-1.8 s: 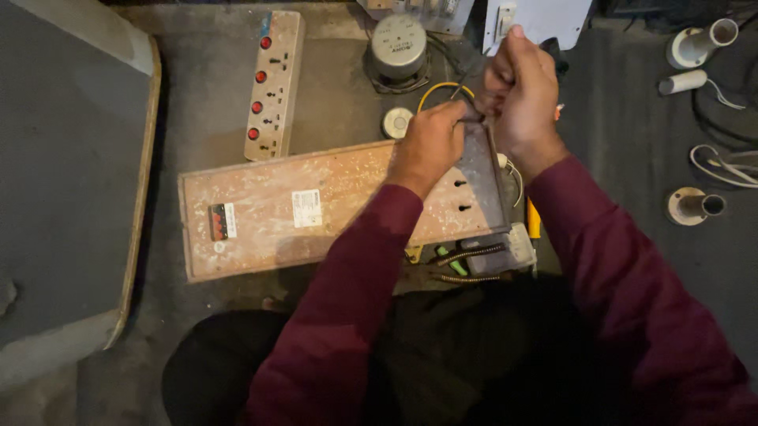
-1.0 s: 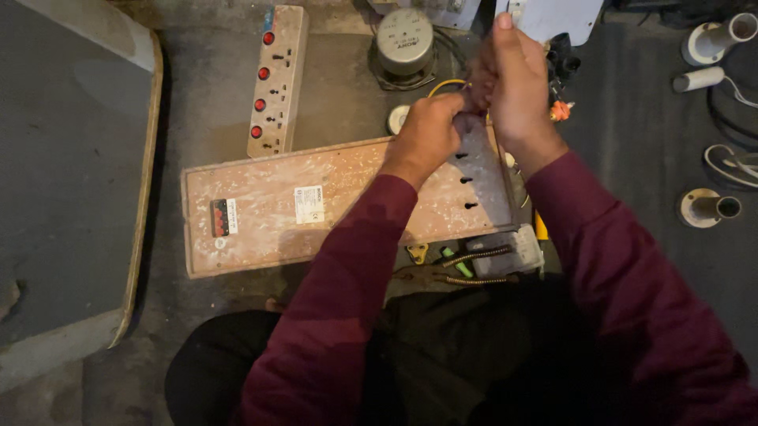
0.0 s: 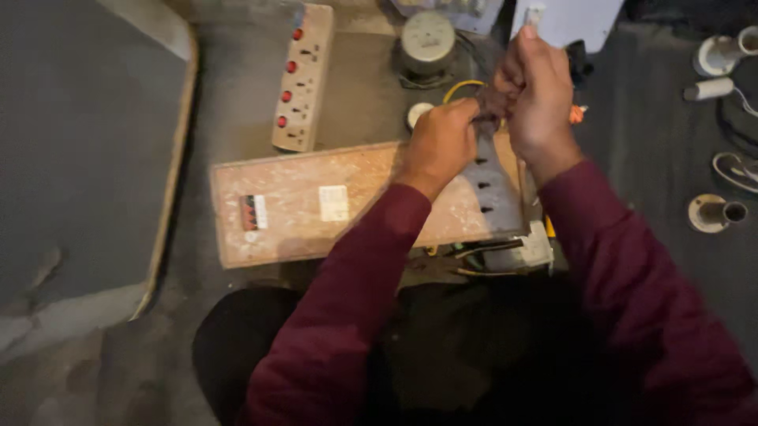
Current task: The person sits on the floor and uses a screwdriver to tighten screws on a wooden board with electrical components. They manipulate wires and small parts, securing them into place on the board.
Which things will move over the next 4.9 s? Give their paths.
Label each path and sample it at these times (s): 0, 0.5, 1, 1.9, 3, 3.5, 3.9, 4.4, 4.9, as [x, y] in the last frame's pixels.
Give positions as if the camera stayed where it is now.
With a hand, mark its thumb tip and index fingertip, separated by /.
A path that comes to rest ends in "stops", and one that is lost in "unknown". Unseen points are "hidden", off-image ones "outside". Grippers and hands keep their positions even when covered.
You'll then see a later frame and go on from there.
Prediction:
dark green-handled screwdriver: [500, 95] [397, 167] [386, 169] [362, 193] [350, 209] [347, 214] [351, 206] [348, 213] [346, 213]
left hand: [467, 120]/[471, 117] [376, 178]/[381, 165] [368, 202]/[370, 189] [360, 210]/[362, 194] [371, 203]/[360, 189] stops
right hand: [534, 32]/[529, 80] [378, 174]/[383, 160] [371, 173]/[380, 162] [346, 198]/[355, 185] [341, 214]/[340, 197] [342, 216]/[342, 201] [344, 213]/[352, 197] [337, 215]/[344, 206] [340, 216]/[342, 202]

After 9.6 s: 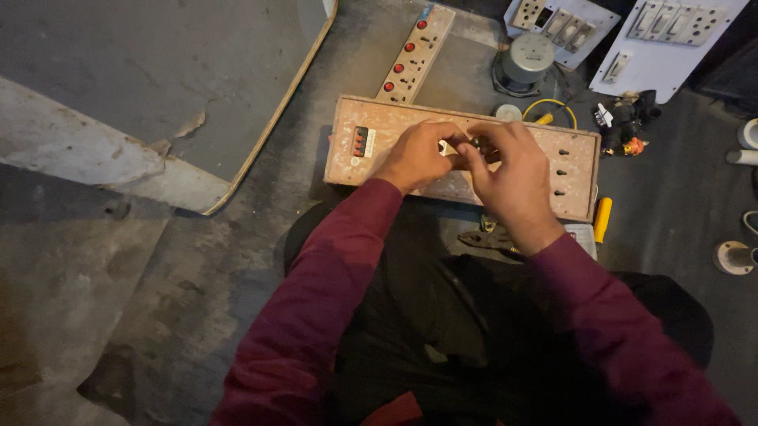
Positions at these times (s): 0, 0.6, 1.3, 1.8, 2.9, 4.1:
dark green-handled screwdriver: [474, 144] [473, 144] [469, 144] [474, 145] [495, 136] [479, 105]
left hand: [465, 160]/[463, 143] [470, 160]/[474, 146] [470, 159]/[475, 140] [465, 160]/[467, 148] [452, 145]/[454, 133] [470, 124]/[470, 112]
right hand: [466, 150]/[473, 133] [471, 152]/[463, 127] [468, 149]/[460, 128] [464, 152]/[467, 130] [504, 129]/[513, 112] [470, 108]/[477, 98]

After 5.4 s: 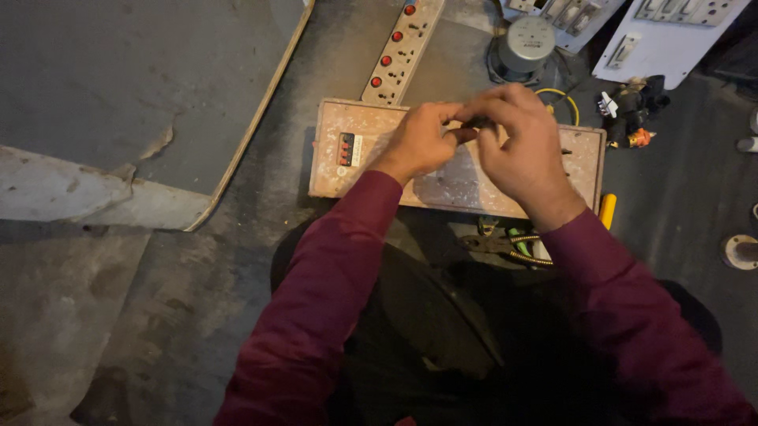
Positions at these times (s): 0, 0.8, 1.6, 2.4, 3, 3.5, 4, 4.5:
dark green-handled screwdriver: [476, 123] [482, 116] [482, 114] [482, 122] [480, 126] [478, 126] [495, 135] [498, 136]
left hand: [473, 132]/[477, 113] [469, 127]/[473, 107] [472, 126]/[481, 102] [466, 127]/[460, 104] [469, 137]/[479, 122] [466, 135]/[466, 117] [434, 132]/[442, 112] [439, 143]/[445, 140]
right hand: [485, 124]/[466, 112] [486, 119]/[477, 100] [481, 113]/[480, 83] [479, 124]/[477, 93] [478, 128]/[475, 111] [473, 120]/[475, 107] [504, 122]/[514, 118] [509, 129]/[517, 128]

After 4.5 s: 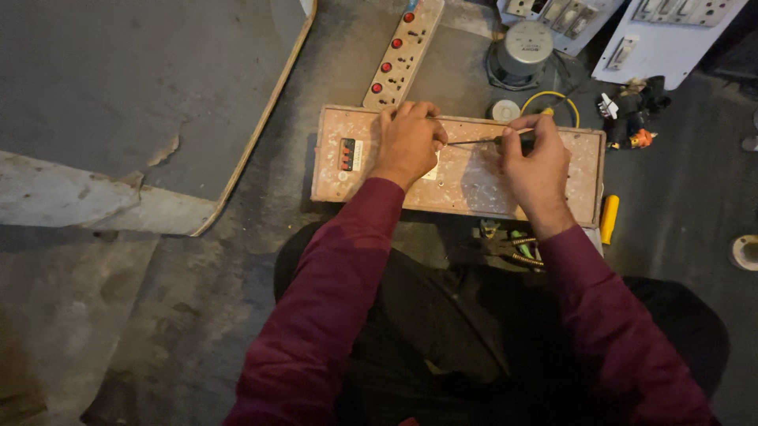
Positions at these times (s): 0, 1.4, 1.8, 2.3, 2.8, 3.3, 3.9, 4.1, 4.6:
dark green-handled screwdriver: [497, 140] [631, 157] [635, 155] [638, 147] [632, 123] [624, 125] [611, 133] [610, 131] [597, 136]
left hand: [440, 148]/[445, 145] [540, 158]/[549, 142] [565, 149]/[570, 135] [570, 147]/[578, 128] [561, 154]/[571, 133] [564, 152]/[580, 131] [566, 152]/[568, 125] stops
right hand: [509, 133]/[516, 132] [656, 154]/[661, 157] [652, 151]/[659, 153] [648, 140]/[658, 141] [630, 124]/[636, 111] [637, 110]/[640, 118] [625, 130]/[640, 129] [609, 137]/[634, 135] [611, 135]/[623, 141]

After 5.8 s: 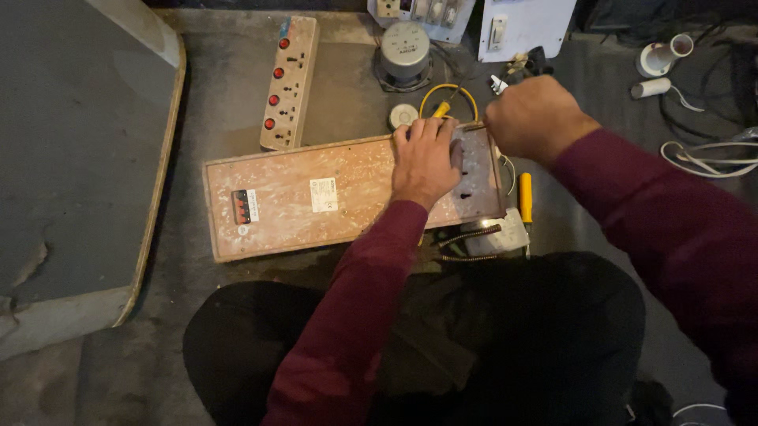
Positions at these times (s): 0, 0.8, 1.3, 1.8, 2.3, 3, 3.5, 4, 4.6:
dark green-handled screwdriver: [491, 122] [483, 123] [495, 129] [489, 143] [487, 144] [482, 142] [478, 154] [524, 161] [511, 168]
left hand: [459, 146]/[453, 119] [461, 143]/[454, 117] [461, 146]/[452, 120] [460, 145]/[453, 118] [460, 143]/[453, 118] [462, 144]/[455, 118] [460, 147]/[453, 119] [460, 145]/[455, 117] [338, 146]/[325, 121]
right hand: [502, 123]/[516, 129] [491, 124]/[497, 126] [495, 141]/[508, 141] [485, 147]/[494, 145] [483, 151]/[492, 150] [470, 147]/[492, 152] [479, 156]/[482, 159] [515, 150]/[520, 145] [495, 165]/[509, 164]

